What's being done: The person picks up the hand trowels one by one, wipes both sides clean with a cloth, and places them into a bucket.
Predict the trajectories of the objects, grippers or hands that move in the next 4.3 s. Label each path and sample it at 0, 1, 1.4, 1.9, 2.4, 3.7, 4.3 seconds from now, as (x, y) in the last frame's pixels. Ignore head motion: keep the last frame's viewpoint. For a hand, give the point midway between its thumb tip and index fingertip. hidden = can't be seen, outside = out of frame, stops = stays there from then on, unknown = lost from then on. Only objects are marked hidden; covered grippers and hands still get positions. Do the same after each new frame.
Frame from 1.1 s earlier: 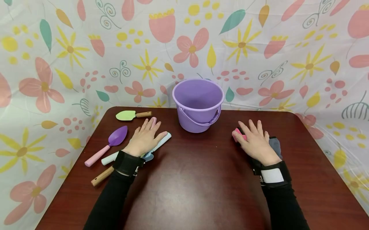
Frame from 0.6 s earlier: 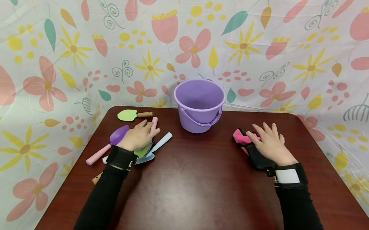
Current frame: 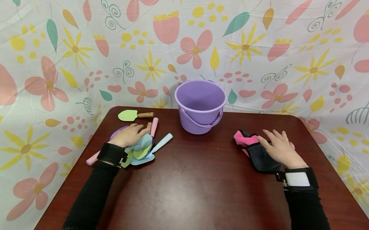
purple trowel with pink handle: (112, 137) (112, 137) (112, 137) (112, 142) (112, 142) (151, 118) (182, 103)
pink and gray cloth: (257, 151) (257, 151) (257, 151) (251, 149) (251, 148) (253, 118) (223, 109)
left hand: (152, 127) (125, 133) (121, 137) (117, 147) (114, 148) (153, 123) (183, 110)
right hand: (267, 133) (270, 140) (267, 142) (265, 143) (262, 150) (265, 121) (234, 108)

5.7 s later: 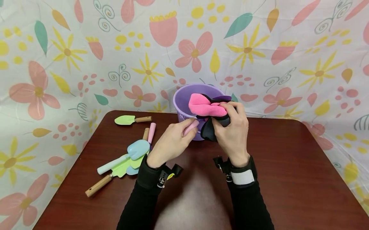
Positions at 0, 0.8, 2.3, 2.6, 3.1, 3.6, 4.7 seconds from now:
purple trowel with pink handle: (196, 123) (199, 118) (204, 121) (206, 122) (206, 122) (198, 125) (205, 120)
pink and gray cloth: (210, 112) (230, 108) (221, 108) (233, 106) (224, 106) (202, 110) (233, 103)
left hand: (200, 130) (202, 127) (210, 125) (208, 132) (209, 132) (207, 128) (209, 125)
right hand: (221, 110) (241, 104) (231, 105) (243, 103) (232, 105) (211, 116) (242, 103)

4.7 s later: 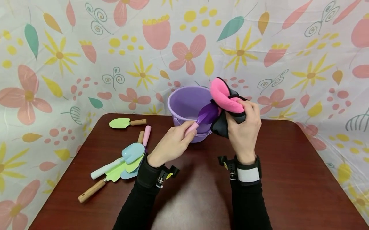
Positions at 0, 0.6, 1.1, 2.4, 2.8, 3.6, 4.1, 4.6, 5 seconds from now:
purple trowel with pink handle: (198, 122) (199, 119) (199, 118) (201, 129) (200, 129) (188, 115) (200, 123) (201, 131) (201, 130)
pink and gray cloth: (225, 105) (240, 107) (223, 115) (234, 111) (235, 111) (209, 121) (215, 125) (232, 115) (235, 114)
left hand: (203, 127) (203, 127) (204, 127) (199, 139) (196, 138) (189, 128) (200, 134) (198, 141) (197, 139)
right hand: (235, 105) (253, 103) (232, 110) (244, 102) (250, 101) (221, 110) (227, 112) (240, 108) (249, 112)

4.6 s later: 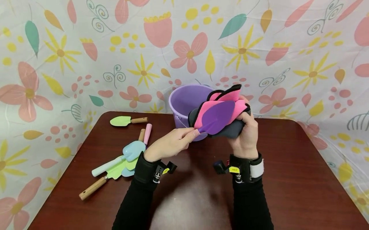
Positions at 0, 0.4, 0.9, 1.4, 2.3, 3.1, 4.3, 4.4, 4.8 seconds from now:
purple trowel with pink handle: (202, 129) (202, 128) (197, 119) (198, 118) (191, 100) (196, 111) hidden hidden hidden
pink and gray cloth: (234, 114) (237, 113) (225, 121) (224, 120) (267, 124) (274, 146) (257, 158) stops
left hand: (199, 139) (199, 138) (197, 130) (200, 128) (189, 105) (197, 110) (196, 116) (197, 114) (199, 106)
right hand: (241, 106) (250, 111) (239, 113) (241, 112) (284, 114) (285, 136) (268, 155) (270, 154) (279, 151)

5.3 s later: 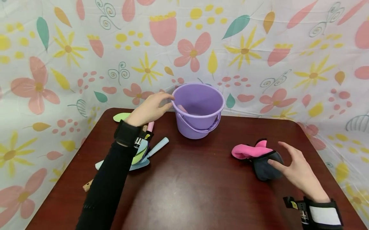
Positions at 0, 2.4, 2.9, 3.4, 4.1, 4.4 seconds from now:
pink and gray cloth: (259, 157) (251, 158) (252, 159) (256, 145) (251, 133) hidden
green trowel with wooden handle: (127, 117) hidden (126, 114) (120, 109) (146, 104) hidden
right hand: (280, 151) (257, 152) (261, 153) (265, 135) (263, 125) unknown

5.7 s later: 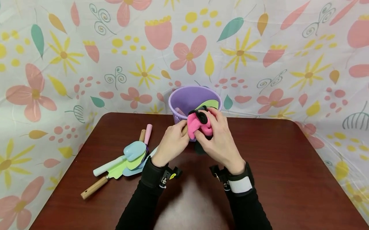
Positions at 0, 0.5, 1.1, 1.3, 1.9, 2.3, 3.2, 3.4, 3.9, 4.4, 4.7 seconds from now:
pink and gray cloth: (200, 126) (204, 127) (218, 122) (221, 121) (229, 118) (210, 122) (212, 121) (214, 121) (216, 121) (216, 121) (210, 124)
green trowel with wooden handle: (199, 109) (200, 112) (202, 123) (201, 124) (199, 122) (199, 113) (201, 124) (202, 124) (202, 123) (200, 121) (197, 118)
left hand: (199, 128) (201, 130) (207, 131) (205, 133) (204, 129) (205, 126) (209, 128) (210, 129) (208, 128) (205, 127) (203, 124)
right hand: (204, 122) (207, 123) (225, 114) (231, 112) (236, 110) (215, 115) (218, 114) (220, 113) (225, 111) (225, 113) (215, 118)

